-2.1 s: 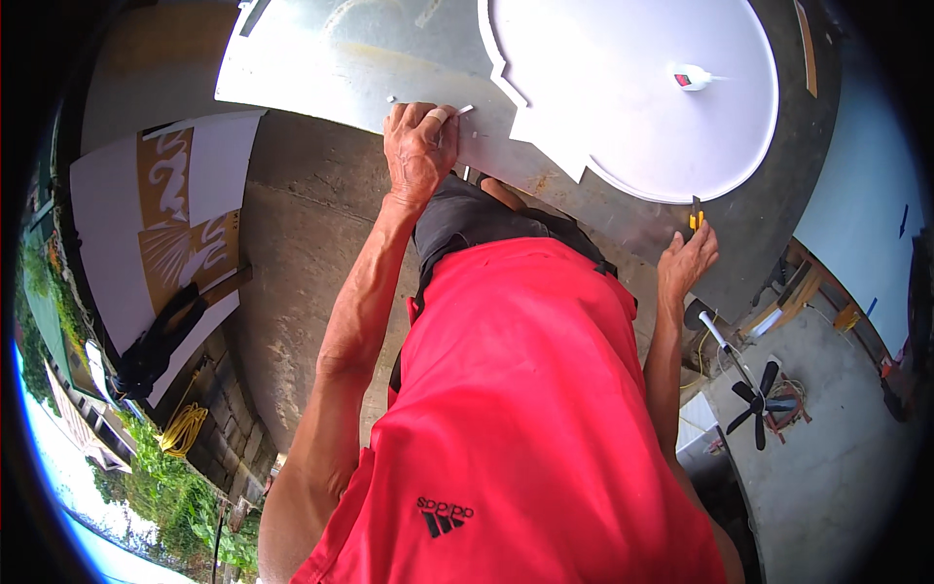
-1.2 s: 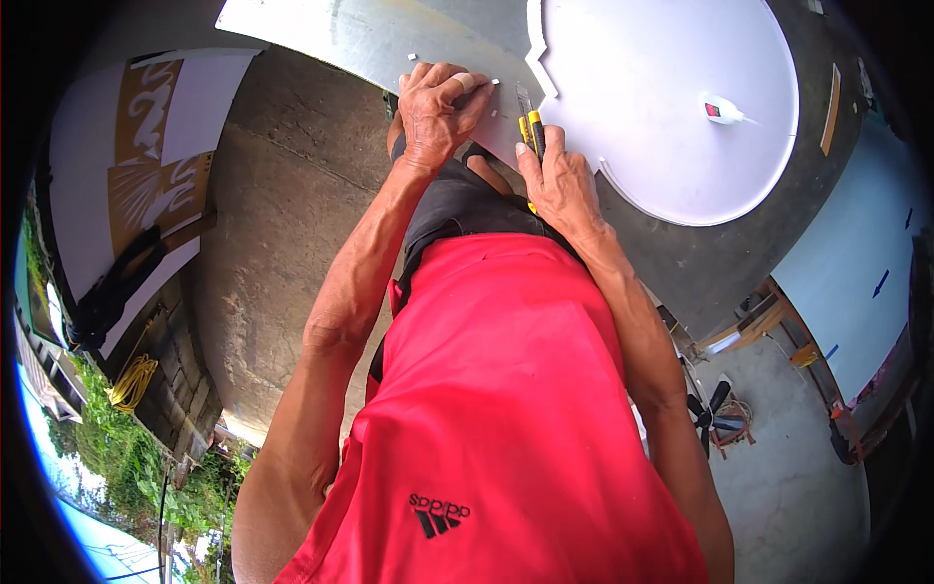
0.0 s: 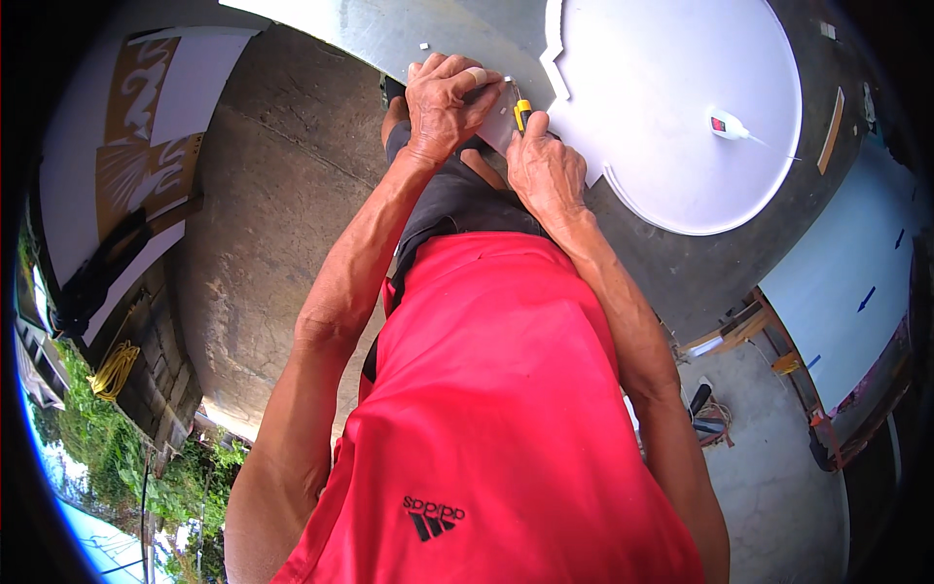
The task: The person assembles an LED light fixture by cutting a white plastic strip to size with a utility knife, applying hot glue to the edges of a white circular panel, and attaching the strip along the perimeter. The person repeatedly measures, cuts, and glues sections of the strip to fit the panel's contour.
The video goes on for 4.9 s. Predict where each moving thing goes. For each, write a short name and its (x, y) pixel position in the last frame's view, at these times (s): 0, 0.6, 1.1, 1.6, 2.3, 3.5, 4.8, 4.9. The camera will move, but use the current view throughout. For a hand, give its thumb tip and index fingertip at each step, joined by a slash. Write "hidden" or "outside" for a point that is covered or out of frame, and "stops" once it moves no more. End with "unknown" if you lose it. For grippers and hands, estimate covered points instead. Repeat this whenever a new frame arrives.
yellow and black utility knife: (524, 120) (522, 118) (578, 163) (683, 263) (679, 273) stops
short white plastic strip piece: (504, 80) (505, 81) (497, 79) (552, 155) (556, 138) (557, 111) stops
left hand: (498, 88)/(497, 77) (497, 90)/(499, 77) (493, 83)/(488, 75) (537, 153)/(552, 146) (552, 135)/(570, 106) (550, 111)/(550, 99) (540, 110)/(551, 101) (540, 109)/(550, 102)
right hand: (505, 142)/(535, 132) (512, 136)/(533, 133) (572, 168)/(583, 158) (681, 257)/(699, 267) (558, 147)/(563, 141) (562, 106)/(560, 106) stops

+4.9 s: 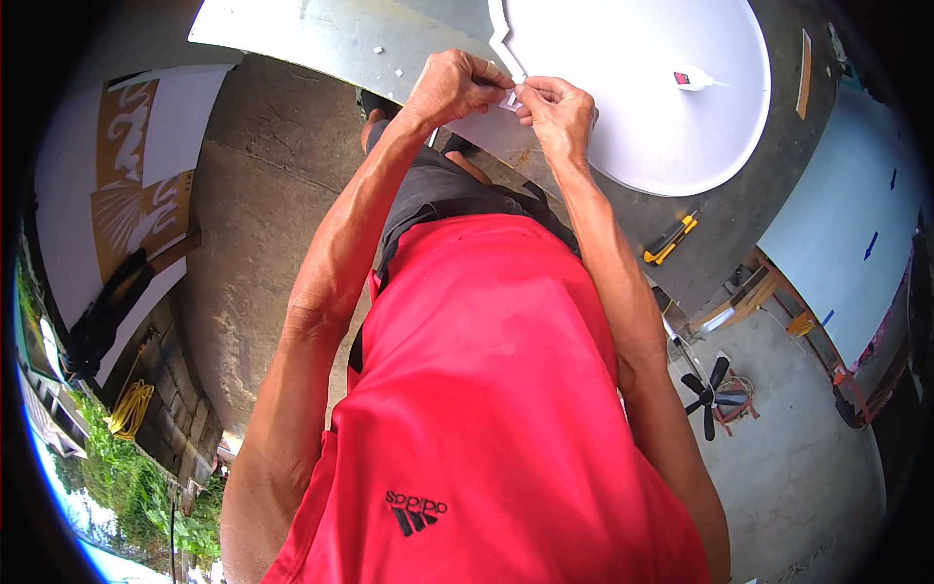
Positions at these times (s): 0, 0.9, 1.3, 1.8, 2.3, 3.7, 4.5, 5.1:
white glue bottle with thin nozzle: (690, 77) (690, 77) (690, 77) (690, 77) (690, 77) (664, 114) (534, 189) (524, 194)
right hand: (518, 86)/(523, 83) (516, 85)/(519, 86) (527, 87)/(522, 85) (520, 87)/(517, 88) (527, 85)/(526, 85) (647, 107)/(657, 98) (523, 192)/(535, 184) (509, 198)/(529, 192)

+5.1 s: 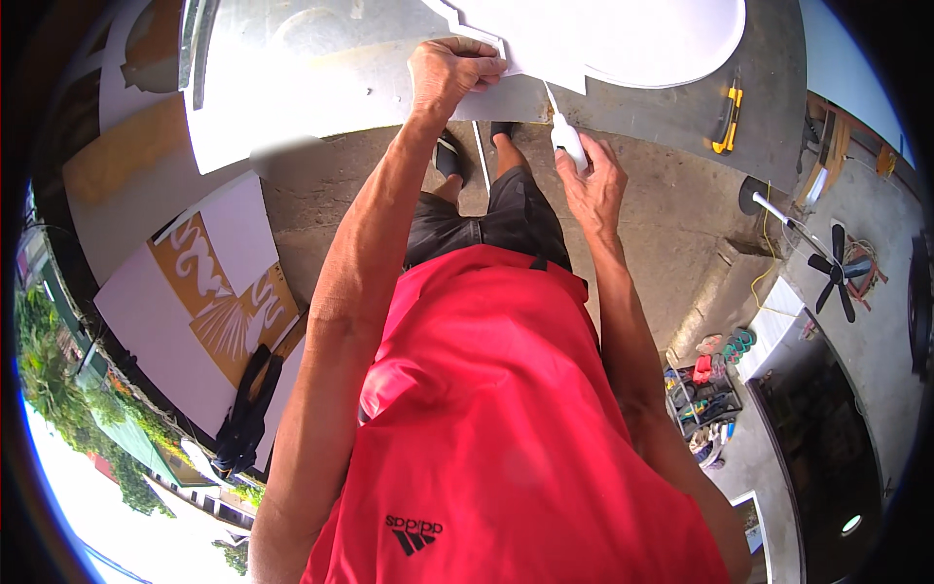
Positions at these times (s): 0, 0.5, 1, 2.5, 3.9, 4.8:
white glue bottle with thin nozzle: (568, 143) (570, 139) (688, 113) stops
right hand: (560, 153)/(575, 138) (560, 147)/(578, 132) (681, 111)/(694, 114) (510, 51)/(508, 54) (509, 52)/(508, 53) (656, 122)/(694, 128)

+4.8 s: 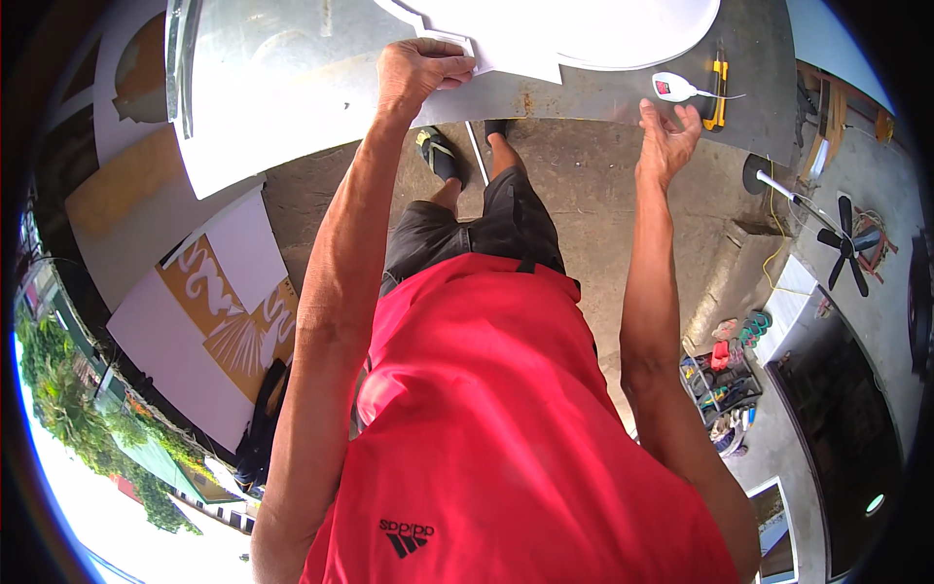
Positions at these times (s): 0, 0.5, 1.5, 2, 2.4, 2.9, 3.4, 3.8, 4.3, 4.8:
white glue bottle with thin nozzle: (673, 88) (644, 89) (552, 121) (553, 121) (555, 121) (555, 125) (557, 133) (560, 141) stops
right hand: (641, 103)/(682, 105) (631, 91)/(648, 80) (546, 136)/(558, 116) (549, 136)/(559, 116) (549, 134)/(561, 113) (551, 142)/(561, 121) (555, 147)/(562, 126) (558, 155)/(566, 134) stops

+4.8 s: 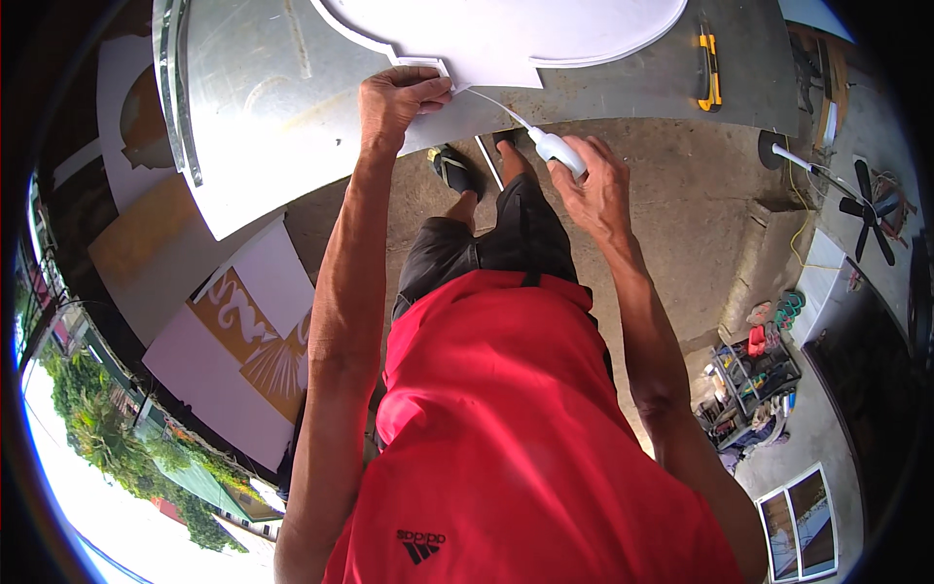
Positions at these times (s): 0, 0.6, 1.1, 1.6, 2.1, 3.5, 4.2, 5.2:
white glue bottle with thin nozzle: (558, 150) (557, 153) (554, 141) (552, 121) (550, 118) (578, 118) (730, 54) (741, 48)
right hand: (555, 161)/(564, 137) (554, 161)/(563, 137) (550, 150)/(560, 127) (550, 131)/(560, 110) (552, 129)/(560, 107) (575, 124)/(578, 102) (722, 54)/(732, 47) (729, 62)/(745, 57)

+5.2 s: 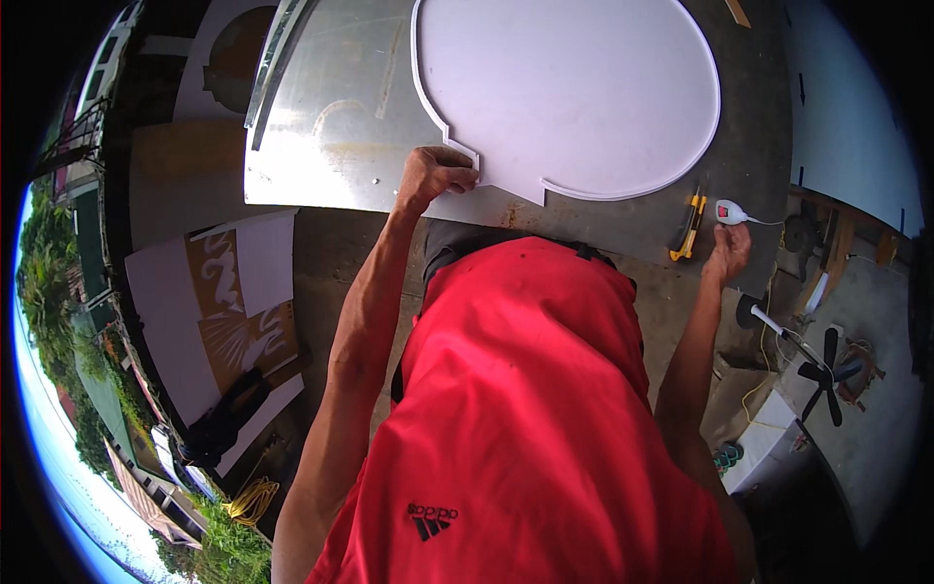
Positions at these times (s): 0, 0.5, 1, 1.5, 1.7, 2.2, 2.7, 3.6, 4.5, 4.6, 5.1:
yellow and black utility knife: (687, 226) (687, 226) (687, 226) (687, 226) (692, 226) (661, 243) (473, 251) (445, 202) stops
left hand: (473, 173)/(472, 169) (474, 171)/(473, 167) (476, 167)/(473, 166) (454, 156)/(456, 160) (430, 162)/(430, 166) (415, 165)/(414, 164) (431, 148)/(434, 134) (483, 176)/(500, 146) stops
right hand: (720, 222)/(738, 220) (647, 197)/(648, 192) (602, 184)/(603, 179) (670, 238)/(685, 235) (677, 244)/(702, 245) (648, 243)/(658, 249) (457, 247)/(474, 246) (422, 197)/(438, 212) stops

